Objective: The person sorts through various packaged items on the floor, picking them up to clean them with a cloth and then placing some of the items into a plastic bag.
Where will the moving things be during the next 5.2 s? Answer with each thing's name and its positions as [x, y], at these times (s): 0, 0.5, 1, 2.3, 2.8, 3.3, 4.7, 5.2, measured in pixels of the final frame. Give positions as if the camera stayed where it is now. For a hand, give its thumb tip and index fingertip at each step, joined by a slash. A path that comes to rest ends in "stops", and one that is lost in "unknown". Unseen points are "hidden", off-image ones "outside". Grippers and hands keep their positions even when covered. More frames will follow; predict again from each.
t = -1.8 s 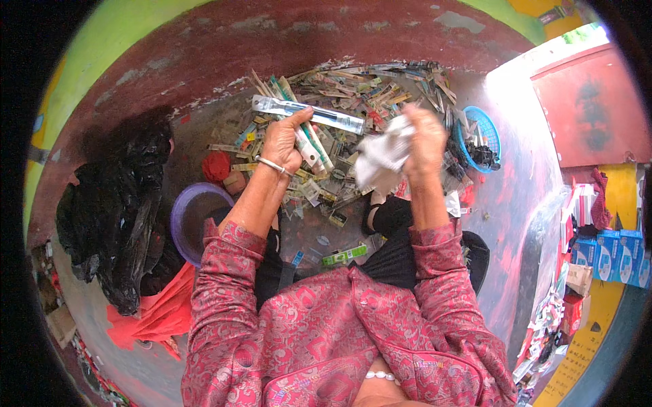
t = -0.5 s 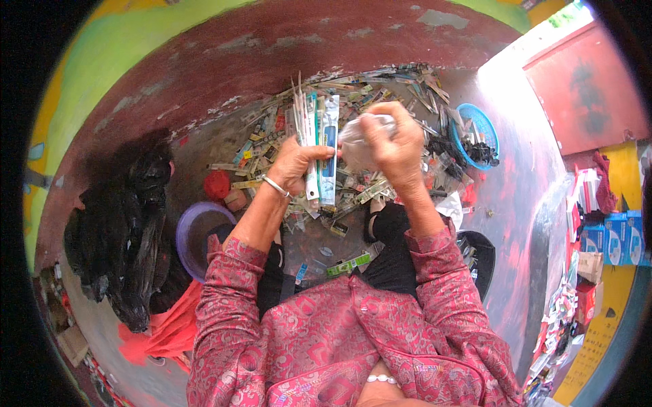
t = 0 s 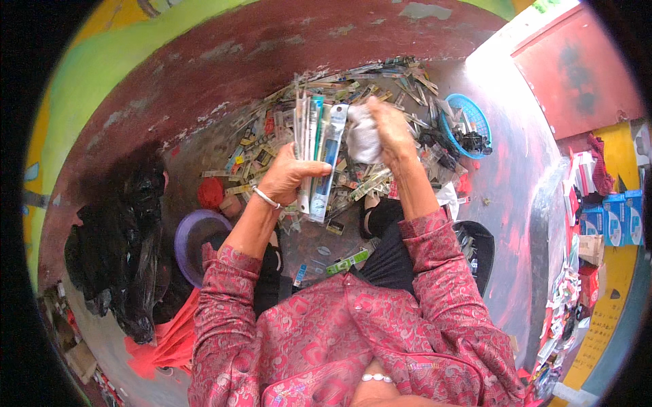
white cloth: [363, 134] [375, 128] [359, 159] [359, 167] [364, 151] [364, 147] [366, 125] [356, 159]
bundle of long thin packets: [307, 148] [315, 160] [316, 156] [310, 153] [311, 153] [314, 155] [302, 145] [297, 128]
clear and dark blue packet: [327, 163] [331, 171] [336, 165] [338, 173] [335, 158] [341, 177] hidden hidden
teal packet: [316, 142] [323, 152] [320, 155] [309, 161] [305, 158] [324, 161] [330, 157] [335, 131]
left hand: [331, 168]/[331, 148] [334, 172]/[334, 160] [332, 163]/[333, 149] [304, 176]/[335, 153] [307, 171]/[333, 145] [321, 162]/[332, 147] [317, 165]/[322, 145] [318, 151]/[315, 140]
right hand: [369, 100]/[360, 111] [385, 93]/[386, 87] [332, 132]/[330, 131] [333, 127]/[347, 131] [355, 103]/[358, 109] [343, 118]/[346, 117] [375, 87]/[382, 87] [346, 121]/[347, 127]

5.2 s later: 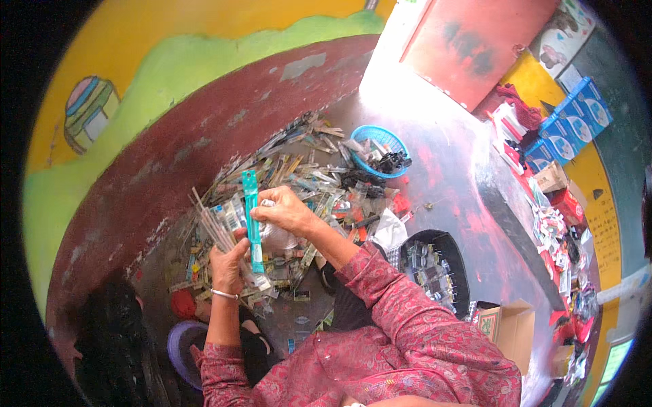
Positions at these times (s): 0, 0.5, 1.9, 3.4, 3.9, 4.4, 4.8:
white cloth: [278, 237] [291, 241] [283, 245] [253, 239] [260, 226] [250, 204] [275, 182]
bundle of long thin packets: [224, 229] [234, 235] [210, 243] [207, 234] [214, 232] [235, 236] [232, 239]
teal packet: [253, 221] [267, 242] [234, 234] [229, 217] [225, 226] [254, 255] [247, 246]
left hand: [247, 242]/[242, 233] [243, 229]/[246, 227] [211, 228]/[210, 229] [212, 220]/[216, 220] [228, 226]/[229, 218] [255, 248]/[257, 233] [247, 240]/[251, 228]
right hand: [257, 210]/[261, 214] [263, 233]/[262, 236] [254, 240]/[260, 240] [250, 231]/[249, 219] [251, 257]/[240, 243] [248, 208]/[254, 203] [275, 175]/[278, 172]

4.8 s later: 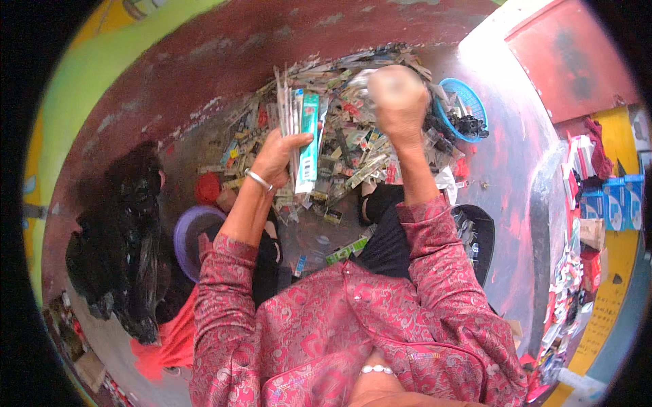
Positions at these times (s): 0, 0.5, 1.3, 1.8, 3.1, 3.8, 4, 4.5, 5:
white cloth: [367, 85] [362, 131] [345, 152] [354, 153] [341, 206] [348, 157] [352, 155] [352, 155] [365, 120]
bundle of long thin packets: [293, 130] [282, 124] [295, 136] [291, 139] [270, 139] [298, 147] [307, 150] [282, 143] [284, 145]
teal packet: [308, 142] [299, 127] [315, 146] [325, 145] [277, 122] [310, 157] [317, 159] [294, 142] [289, 128]
blue packet with cream back: hidden hidden hidden hidden [304, 189] [339, 96] [343, 97] [302, 162] [308, 152]
left hand: [311, 135]/[318, 125] [300, 127]/[303, 112] [318, 145]/[321, 130] [299, 151]/[311, 143] [272, 116]/[271, 107] [314, 146]/[313, 115] [325, 154]/[319, 112] [291, 124]/[302, 117] [308, 148]/[298, 125]
right hand: [370, 78]/[373, 76] [349, 107]/[347, 109] [321, 117]/[314, 117] [325, 124]/[322, 119] [310, 200]/[320, 198] [329, 129]/[325, 136] [333, 119]/[331, 127] [331, 130]/[322, 121] [370, 87]/[368, 83]

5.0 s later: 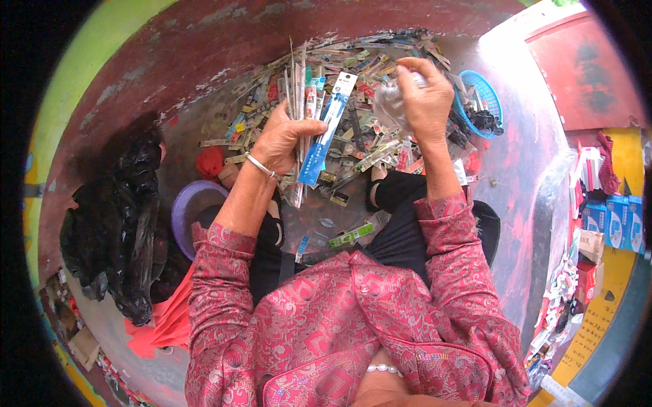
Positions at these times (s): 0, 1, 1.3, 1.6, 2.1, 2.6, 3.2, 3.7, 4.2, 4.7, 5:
white cloth: [392, 102] [366, 156] [362, 162] [357, 164] [363, 192] [339, 175] [380, 189] [382, 130] [378, 132] [373, 134] [371, 122]
bundle of long thin packets: [302, 120] [301, 123] [310, 121] [310, 122] [293, 110] [288, 87] [290, 92] [328, 110] [327, 111] [340, 114] [331, 108]
teal packet: [309, 102] [317, 124] [322, 131] [322, 133] [298, 97] [305, 88] [296, 91] [337, 112] [338, 107] [347, 103] [335, 97]
blue packet with cream back: [327, 129] [344, 107] [329, 117] [326, 117] [300, 94] [290, 72] [308, 89] [352, 123] [352, 124] [355, 123] [343, 107]
left hand: [328, 125]/[318, 100] [315, 100]/[310, 88] [317, 99]/[331, 92] [324, 106]/[331, 89] [284, 80]/[288, 74] [290, 69]/[280, 60] [301, 86]/[295, 64] [339, 122]/[350, 97] [339, 116]/[349, 103] [354, 125]/[353, 98] [348, 118]/[349, 97]
right hand: [402, 68]/[400, 63] [342, 119]/[337, 127] [333, 127]/[332, 132] [330, 130]/[331, 141] [326, 166]/[333, 162] [328, 136]/[338, 144] [352, 160]/[351, 162] [352, 97]/[369, 99] [358, 98]/[360, 95] [357, 93]/[367, 94] [365, 72]/[372, 72]

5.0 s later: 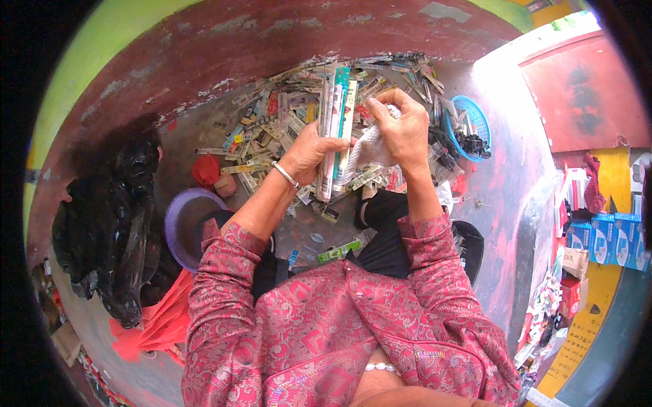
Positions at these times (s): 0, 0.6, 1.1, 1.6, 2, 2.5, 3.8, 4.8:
white cloth: [371, 149] [380, 152] [379, 135] [377, 144] [373, 153] [371, 155] [335, 120] [360, 140]
bundle of long thin packets: [335, 132] [342, 149] [336, 139] [331, 135] [333, 133] [338, 135] [332, 177] [321, 129]
teal packet: [339, 122] [352, 162] [342, 95] [327, 97] [328, 95] [346, 89] hidden [309, 78]
clear and white packet: hidden [342, 135] [358, 125] [355, 137] [352, 139] [341, 151] [331, 183] [332, 135]
left hand: [351, 143]/[351, 123] [348, 154]/[358, 143] [347, 132]/[355, 130] [347, 136]/[353, 127] [351, 136]/[353, 121] [347, 139]/[354, 133] [351, 172]/[359, 151] [334, 128]/[337, 113]
right hand: [370, 102]/[376, 102] [365, 111]/[361, 102] [380, 93]/[376, 90] [379, 110]/[378, 106] [374, 110]/[363, 98] [363, 117]/[363, 106] [344, 97]/[351, 94] [345, 101]/[344, 113]

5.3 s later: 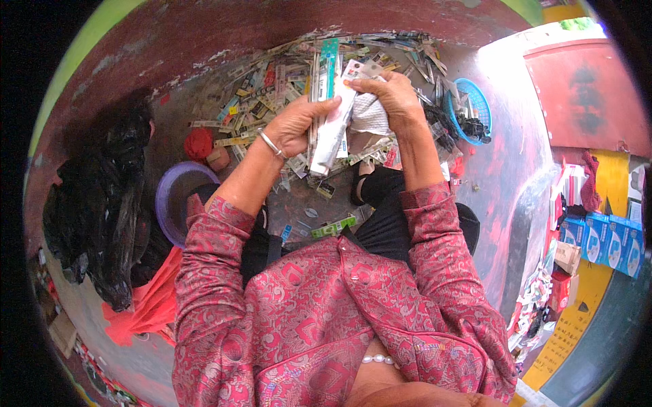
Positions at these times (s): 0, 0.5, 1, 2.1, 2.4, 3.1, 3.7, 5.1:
white cloth: [371, 114] [369, 102] [362, 139] [400, 134] [376, 132] [379, 123] [372, 128] [383, 117]
bundle of long thin packets: [328, 110] [325, 106] [306, 101] [326, 110] [330, 112] [330, 116] [338, 119] [343, 120]
teal packet: [328, 71] [316, 70] [282, 67] [327, 95] [327, 96] [327, 102] [343, 104] [360, 86]
blue packet with cream back: hidden hidden hidden [336, 112] [339, 116] [338, 120] [345, 125] hidden
clear and white packet: [337, 120] [342, 107] [315, 95] [372, 121] [356, 111] [345, 99] hidden hidden
left hand: [337, 100]/[346, 99] [342, 109]/[343, 93] [315, 88]/[322, 85] [338, 104]/[348, 106] [348, 116]/[350, 92] [346, 120]/[352, 107] [354, 121]/[358, 109] [355, 122]/[362, 108]
right hand: [352, 83]/[355, 82] [368, 63]/[386, 55] [342, 138]/[351, 131] [372, 90]/[367, 91] [359, 79]/[359, 84] [378, 67]/[383, 72] [367, 85]/[364, 88] [387, 77]/[386, 74]

